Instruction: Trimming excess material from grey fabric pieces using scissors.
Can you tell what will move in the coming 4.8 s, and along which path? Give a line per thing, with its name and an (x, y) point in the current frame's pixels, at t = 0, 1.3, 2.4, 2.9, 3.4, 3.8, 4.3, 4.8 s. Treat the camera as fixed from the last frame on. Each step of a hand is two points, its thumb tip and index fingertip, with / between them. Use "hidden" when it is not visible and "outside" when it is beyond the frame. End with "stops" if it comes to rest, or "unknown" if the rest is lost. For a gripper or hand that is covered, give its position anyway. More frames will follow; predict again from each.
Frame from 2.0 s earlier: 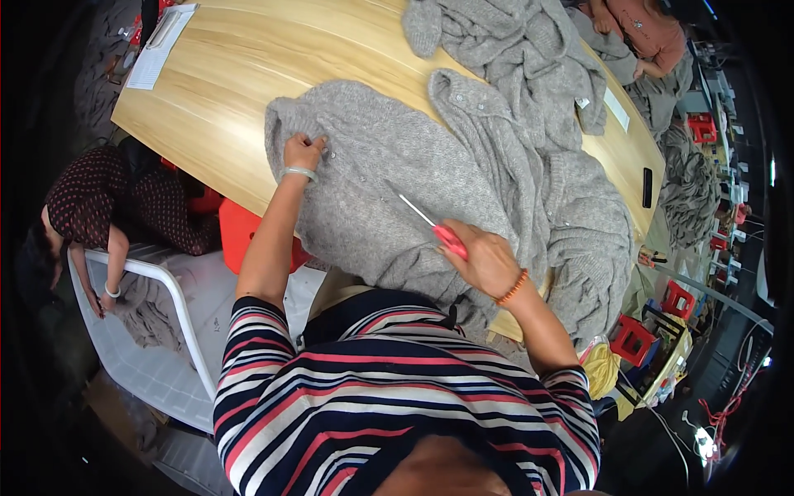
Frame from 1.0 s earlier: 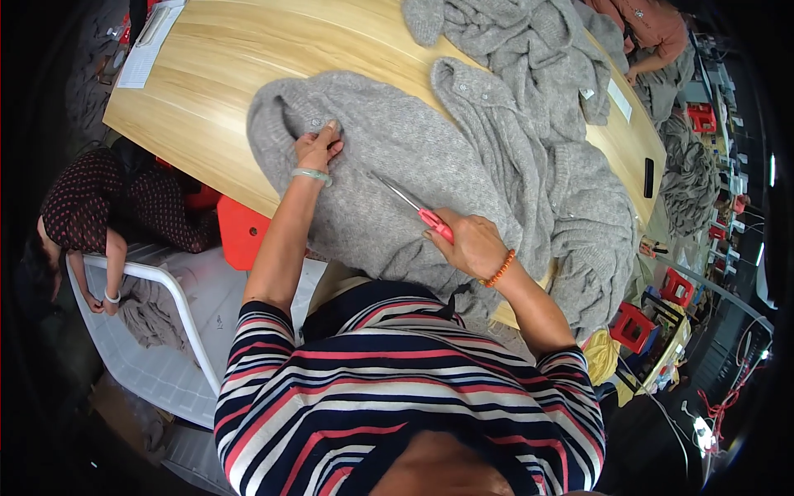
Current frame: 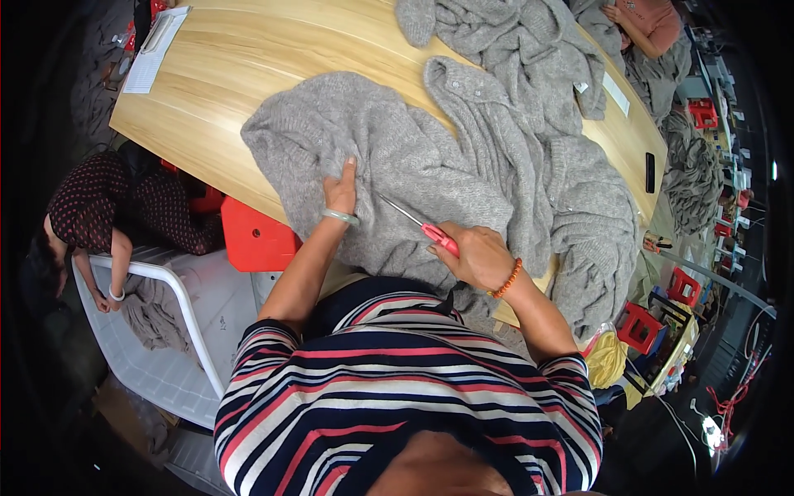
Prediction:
red air blow gun with metal nozzle: (439, 238) (525, 222) (491, 260) (461, 172) (494, 190) (495, 213) (455, 228) (502, 190)
grey knit cardigan: (372, 174) outside outside stops
grey knit cardigan: (499, 149) (499, 149) (459, 184) (430, 183) (431, 179) (454, 179) stops
left hand: (349, 158)/(349, 169) outside (406, 130)/(411, 109) (430, 163)/(435, 133) (438, 164)/(443, 133) (425, 140)/(428, 109) (385, 146)/(388, 122) (387, 211)/(399, 192)
right hand: (436, 249)/(447, 238) (516, 225)/(524, 211) (488, 268)/(493, 254) (459, 184)/(462, 172) (488, 200)/(493, 189) (489, 219)/(494, 207) (451, 233)/(455, 226) (501, 199)/(506, 180)

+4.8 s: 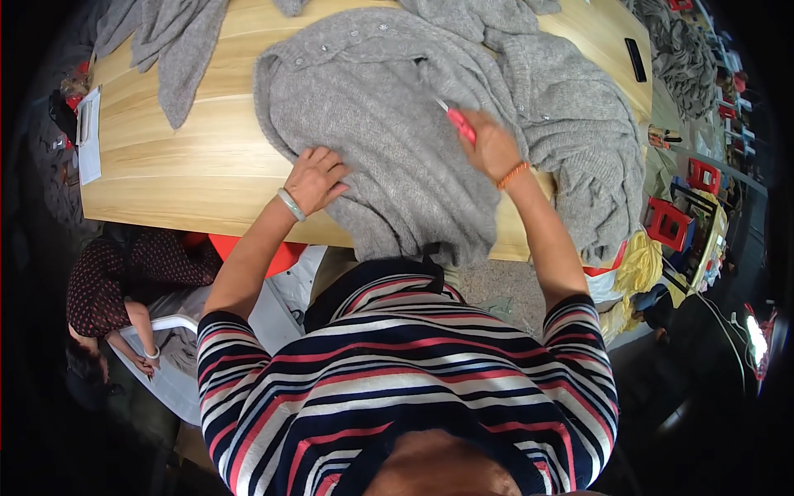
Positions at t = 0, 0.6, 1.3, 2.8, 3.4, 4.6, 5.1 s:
red air blow gun with metal nozzle: (460, 124) (451, 199) (396, 166) (445, 160) (419, 131) (496, 204) (496, 206)
grey knit cardigan: (391, 136) (413, 127) (422, 113) (410, 118) (403, 110) (399, 109) (398, 118)
grey knit cardigan: hidden hidden hidden hidden hidden (215, 86) (195, 96)
left hand: (343, 188)/(347, 164) (333, 116)/(335, 110) (329, 47)/(326, 48) (374, 122)/(371, 96) (398, 144)/(399, 114) (283, 94)/(230, 85) (303, 72)/(297, 26)
right hand: (462, 135)/(462, 111) (449, 205)/(444, 181) (379, 188)/(370, 181) (443, 170)/(444, 151) (419, 141)/(430, 137) (494, 211)/(495, 196) (493, 213)/(495, 197)

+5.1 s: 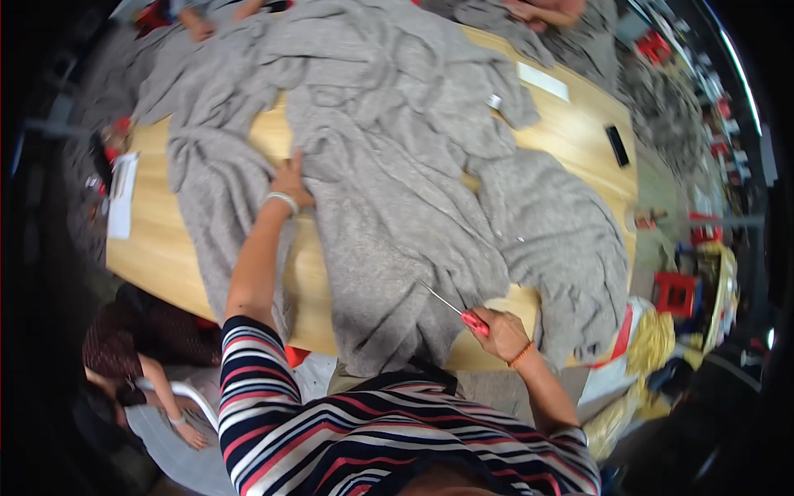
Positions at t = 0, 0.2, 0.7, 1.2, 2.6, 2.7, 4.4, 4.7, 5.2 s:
red air blow gun with metal nozzle: (475, 322) (467, 315) (472, 291) (458, 281) (440, 203) (432, 208) (488, 288) (384, 271) (499, 134)
grey knit cardigan: (395, 242) (391, 248) (320, 148) (287, 127) stops
grey knit cardigan: (226, 205) (226, 205) (226, 205) (226, 205) (415, 307) (412, 307) (425, 328) (437, 320) (410, 283)
left hand: (312, 197)/(307, 153) (319, 207)/(315, 187) outside (228, 219)/(195, 213) (402, 329)/(379, 316) (399, 325)/(380, 313) (455, 339)/(455, 332) (472, 351)/(470, 347) (390, 327)/(386, 303)
right hand: (472, 329)/(474, 314) (467, 321)/(470, 309) (465, 299)/(468, 285) (449, 288)/(454, 274) (434, 229)/(446, 221) (428, 233)/(441, 225) (486, 313)/(495, 291) (406, 299)/(409, 270) (481, 201)/(478, 181)

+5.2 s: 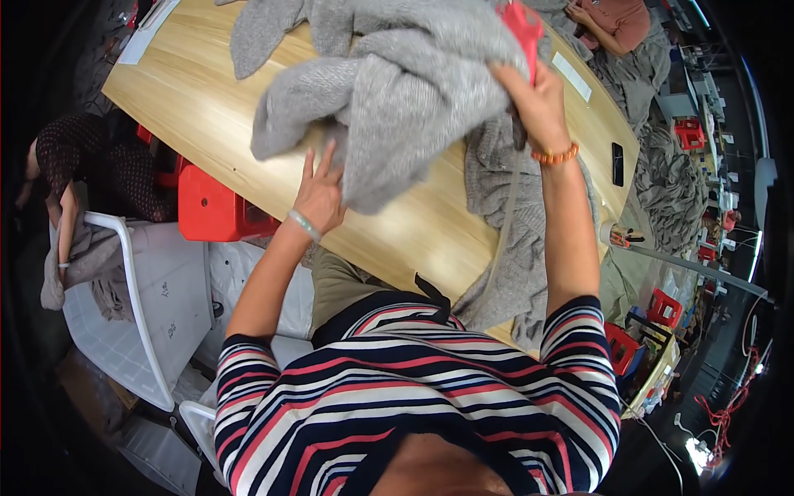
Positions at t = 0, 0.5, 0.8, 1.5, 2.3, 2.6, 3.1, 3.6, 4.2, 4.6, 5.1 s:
red air blow gun with metal nozzle: (521, 30) (490, 201) (465, 241) (422, 106) (356, 149) (402, 91) (500, 98) (415, 59) (486, 171) (449, 198) (367, 179)
grey knit cardigan: (397, 99) (375, 132) (372, 124) (380, 178) (386, 183) (382, 184) (402, 146) (392, 146) (346, 113) (337, 117) (332, 110)
left hand: (343, 206)/(350, 178) (376, 176)/(363, 153) (379, 166)/(376, 165) (295, 147)/(276, 138) (412, 281)/(421, 264) (389, 242)/(369, 219) (366, 230)/(358, 200) (362, 238)/(362, 209) (249, 155)/(252, 126) (302, 159)/(278, 135) (307, 157)/(278, 133)
right hand: (487, 72)/(488, 66) (482, 209)/(496, 210) (462, 251)/(472, 244) (416, 126)/(422, 131) (366, 187)/(375, 159) (393, 114)/(403, 113) (480, 112)/(496, 117) (404, 81)/(425, 74) (484, 184)/(493, 188) (450, 208)/(460, 194) (372, 192)/(378, 177)

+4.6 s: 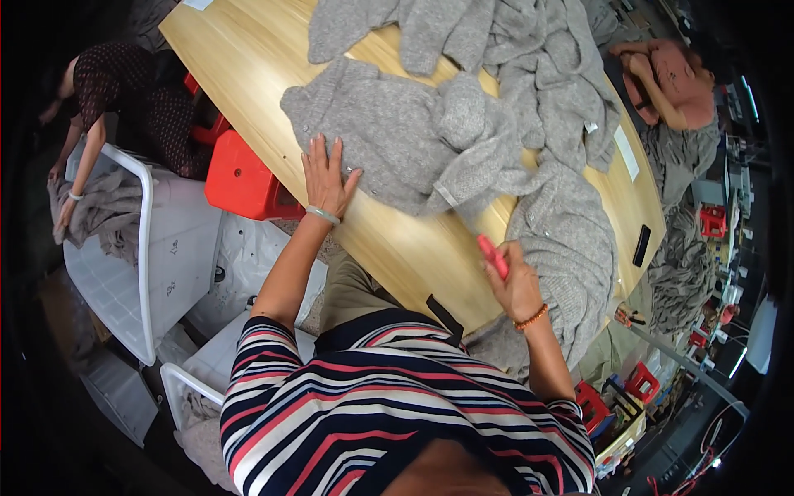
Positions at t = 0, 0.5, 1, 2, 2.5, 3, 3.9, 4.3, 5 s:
red air blow gun with metal nozzle: (491, 254) (420, 215) (437, 231) (435, 237) (426, 217) (484, 211) (558, 330) (575, 320) (577, 319)
grey knit cardigan: (403, 139) (400, 130) (400, 130) (400, 130) (411, 129) (385, 25) (451, 16) stops
grey knit cardigan: (561, 254) (561, 254) (561, 254) (561, 254) (561, 254) (561, 254) (583, 285) (588, 289) (576, 283)
left hand: (356, 170)/(339, 139) (359, 167)/(337, 134) (385, 191)/(376, 153) (358, 145)/(339, 113) (354, 161)/(335, 119) outside (561, 195)/(564, 184) (567, 183)/(570, 175) (593, 207)/(592, 204)
right hand: (489, 265)/(502, 254) (423, 230)/(431, 216) (437, 240)/(442, 228) (436, 249)/(439, 234) (430, 229)/(435, 216) (483, 222)/(491, 211) (554, 338)/(562, 329) (572, 331)/(576, 320) (572, 327)/(579, 323)

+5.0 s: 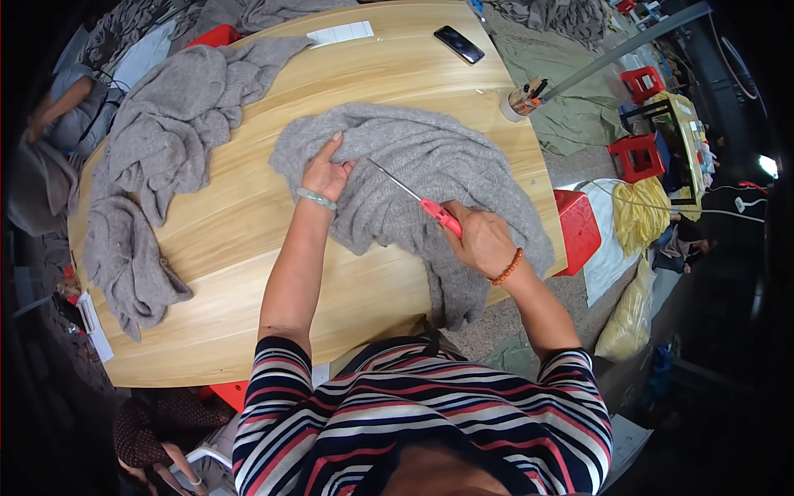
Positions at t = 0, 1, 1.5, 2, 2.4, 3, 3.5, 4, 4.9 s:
red air blow gun with metal nozzle: (440, 216) (453, 221) (478, 181) (456, 130) (478, 64) (439, 204) (421, 225) (417, 218) (488, 138)
grey knit cardigan: (416, 184) (416, 185) (403, 177) (385, 176) (351, 156) (390, 185) (388, 179) (410, 196) (390, 204)
left hand: (335, 135)/(338, 129) (294, 148)/(308, 136) (280, 129)/(266, 125) (265, 133)/(261, 126) (147, 132)/(157, 125) (330, 258)/(328, 253) (343, 268)/(355, 247) (315, 266)/(321, 256) (326, 258)/(327, 247)
right hand: (445, 227)/(449, 212) (455, 235)/(460, 222) (475, 192)/(482, 181) (460, 147)/(466, 137) (472, 88)/(479, 71) (435, 223)/(441, 197) (424, 238)/(428, 221) (412, 239)/(423, 213) (488, 154)/(502, 141)

